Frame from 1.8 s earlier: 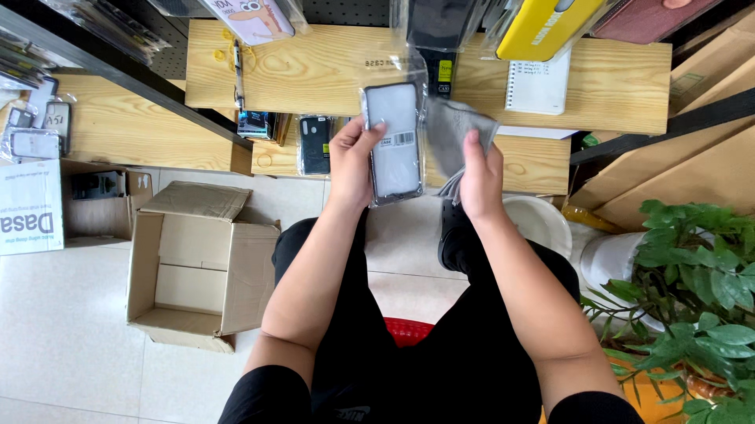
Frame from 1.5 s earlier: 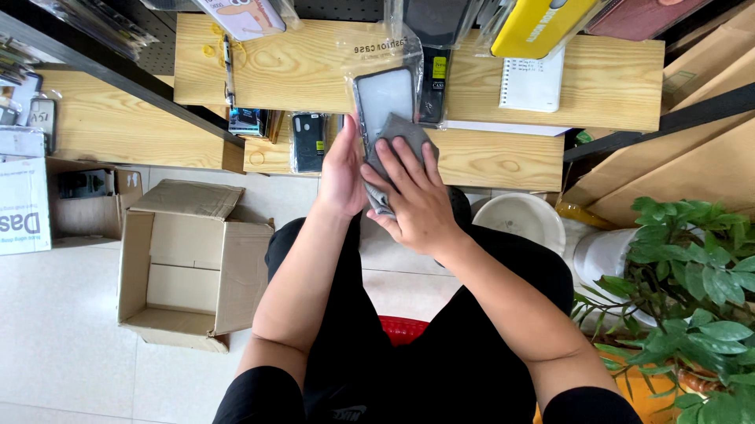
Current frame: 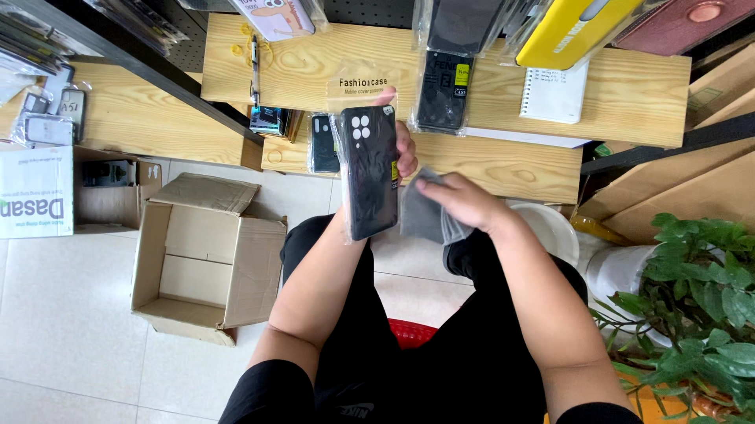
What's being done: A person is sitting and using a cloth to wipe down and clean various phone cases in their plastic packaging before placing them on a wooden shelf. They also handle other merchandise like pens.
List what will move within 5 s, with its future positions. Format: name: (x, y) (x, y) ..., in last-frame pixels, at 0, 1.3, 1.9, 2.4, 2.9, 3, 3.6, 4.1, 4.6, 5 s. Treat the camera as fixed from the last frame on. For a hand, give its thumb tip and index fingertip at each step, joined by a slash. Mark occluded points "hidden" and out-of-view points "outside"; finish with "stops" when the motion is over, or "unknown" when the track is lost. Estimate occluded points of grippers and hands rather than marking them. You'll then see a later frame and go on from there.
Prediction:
black phone case in plastic sleeve: (369, 163) (440, 106) (448, 85) (447, 88) hidden hidden hidden hidden hidden hidden
gray cleaning cloth: (429, 212) (492, 157) (527, 140) (660, 130) (624, 99) stops
stack of packaged black phone cases: (444, 91) (444, 91) (444, 91) (444, 91) (457, 89) (456, 91) (402, 117) (419, 75) (409, 83) (282, 121)
left hand: (354, 130)/(400, 111) (419, 118)/(426, 107) (454, 115)/(432, 71) (459, 128)/(431, 73) (436, 111)/(409, 94) (439, 111)/(412, 98) (420, 136)/(402, 137) (436, 116)/(409, 73) (452, 110)/(409, 60) (425, 142)/(359, 86)
right hand: (421, 173)/(413, 187) (510, 118)/(507, 146) (552, 122)/(551, 117) (703, 124)/(679, 119) (635, 124)/(653, 138) (607, 115)/(621, 118) (415, 156)/(434, 127) (431, 114)/(450, 85) (426, 121)/(442, 104) (395, 148)/(431, 117)

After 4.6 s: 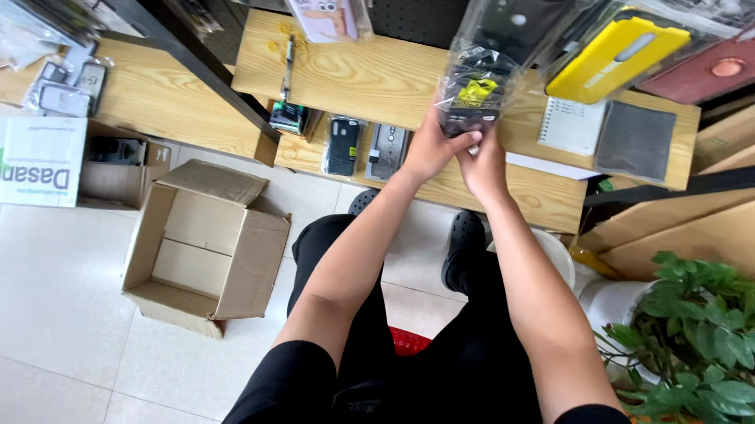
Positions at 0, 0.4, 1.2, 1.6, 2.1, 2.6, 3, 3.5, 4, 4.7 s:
stack of packaged black phone cases: (473, 97) (373, 113) (434, 106) (482, 105) (482, 110) (496, 101) (500, 104) (502, 107) (493, 110) (522, 106)
left hand: (483, 129)/(445, 77) (463, 155)/(399, 94) (462, 160)/(443, 121) (471, 163)/(452, 123) (472, 166)/(453, 123) (475, 165)/(456, 119) (471, 168)/(456, 118) (477, 176)/(456, 118) (476, 174)/(459, 121) (473, 166)/(457, 122)
right hand: (454, 136)/(471, 122) (426, 157)/(467, 132) (450, 176)/(464, 141) (459, 179)/(473, 142) (457, 182)/(475, 145) (456, 181)/(480, 138) (453, 186)/(485, 142) (444, 191)/(480, 144) (475, 177)/(481, 144) (476, 173)/(484, 144)

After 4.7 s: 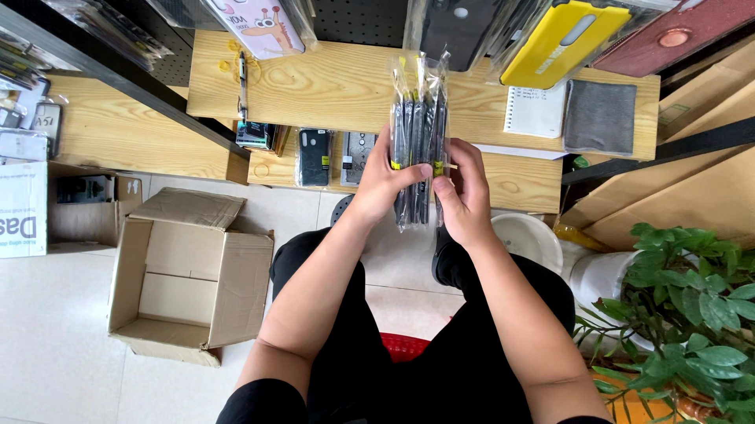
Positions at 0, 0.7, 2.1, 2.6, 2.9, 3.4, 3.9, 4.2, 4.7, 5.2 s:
right hand: (439, 176)/(444, 145) (443, 177)/(450, 145) (433, 181)/(444, 148) (436, 180)/(443, 146) (444, 176)/(448, 141) (463, 166)/(454, 140) (437, 182)/(439, 148) (422, 187)/(439, 146) stops

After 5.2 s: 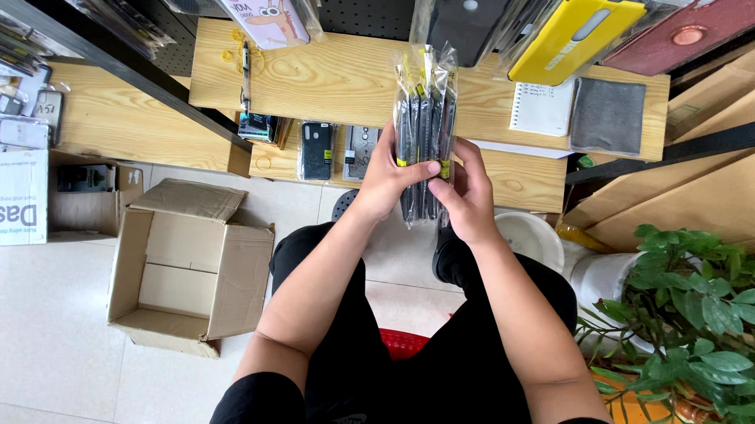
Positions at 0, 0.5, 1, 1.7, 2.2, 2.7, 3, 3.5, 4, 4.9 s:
stack of packaged black phone cases: (423, 138) (425, 137) (434, 136) (435, 136) (449, 136) (427, 134) (428, 136) (426, 133) (443, 126) (467, 110)
left hand: (441, 167)/(422, 122) (444, 165)/(422, 121) (444, 168)/(422, 118) (445, 171)/(422, 113) (434, 162)/(421, 116) (446, 172)/(416, 114) (447, 167)/(417, 118) (452, 165)/(424, 122) (448, 156)/(427, 111) (418, 139)/(401, 65)
right hand: (428, 182)/(442, 140) (424, 185)/(443, 141) (435, 180)/(455, 137) (428, 184)/(456, 137) (442, 181)/(467, 138) (422, 183)/(447, 137) (421, 181)/(446, 138) (421, 177)/(439, 136) (439, 162)/(451, 128) (432, 144)/(447, 118)

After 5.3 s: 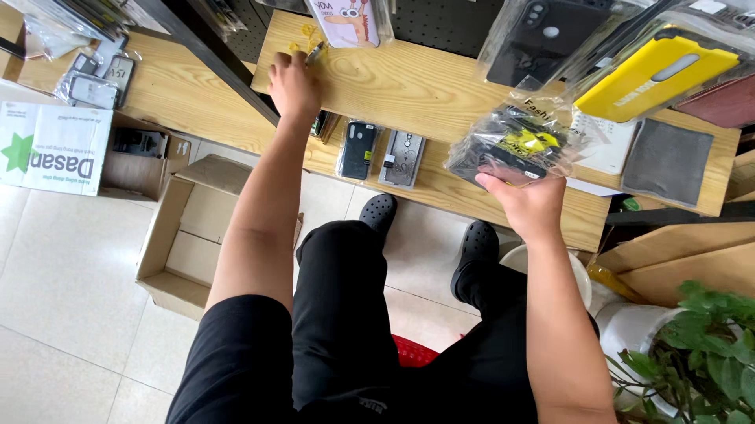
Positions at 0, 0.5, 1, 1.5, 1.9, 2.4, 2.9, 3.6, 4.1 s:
stack of packaged black phone cases: (516, 146) (508, 147) (505, 146) (493, 152) (489, 150) (503, 145) (463, 210) (474, 204) (515, 196)
black and silver pen: (310, 58) (366, 74) (375, 78) stops
yellow rubber band: hidden hidden hidden hidden (297, 53) (290, 45) (400, 143) (409, 140) (463, 176)
left hand: (309, 82)/(304, 61) (357, 79)/(362, 73) (320, 72)/(308, 58) (298, 63)/(294, 39) (298, 72)/(294, 51) (290, 60)/(288, 33) (386, 143)/(379, 125) (399, 143)/(394, 116) (448, 180)/(456, 143)
right hand: (478, 175)/(494, 161) (472, 176)/(485, 165) (476, 174)/(483, 168) (472, 179)/(496, 157) (469, 181)/(501, 154) (475, 177)/(485, 164) (453, 234)/(467, 212) (459, 237)/(456, 198) (496, 243)/(492, 190)

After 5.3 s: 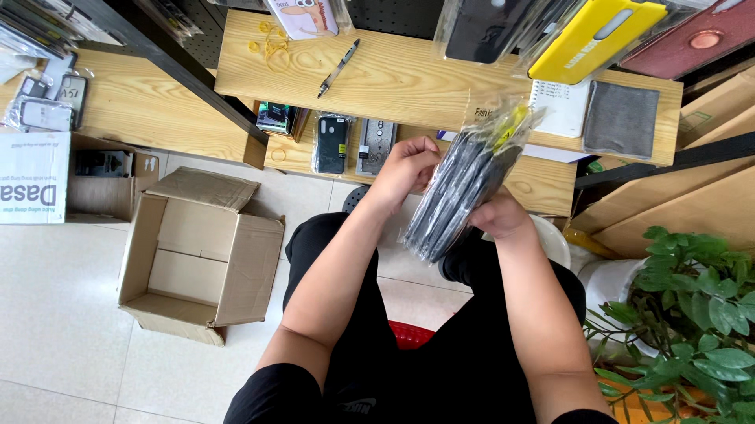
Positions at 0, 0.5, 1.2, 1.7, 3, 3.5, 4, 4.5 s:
stack of packaged black phone cases: (464, 185) (470, 160) (435, 149) (459, 143) (442, 133) (441, 139) stops
yellow rubber band: (434, 168) (426, 147) (447, 155) (461, 160) (443, 155) (440, 159) (436, 155) (434, 154)
left hand: (438, 157)/(438, 156) (401, 147)/(432, 116) (423, 163)/(443, 108) (440, 170)/(442, 163) (440, 135)/(432, 126) (426, 129)/(425, 132) (459, 159)/(425, 112) (449, 159)/(422, 113)
right hand: (471, 218)/(457, 183) (465, 194)/(467, 148) (444, 181)/(461, 158) (445, 172)/(470, 152) (490, 138)/(481, 147) (468, 166)/(460, 150) (444, 178)/(453, 141) (442, 181)/(456, 138)

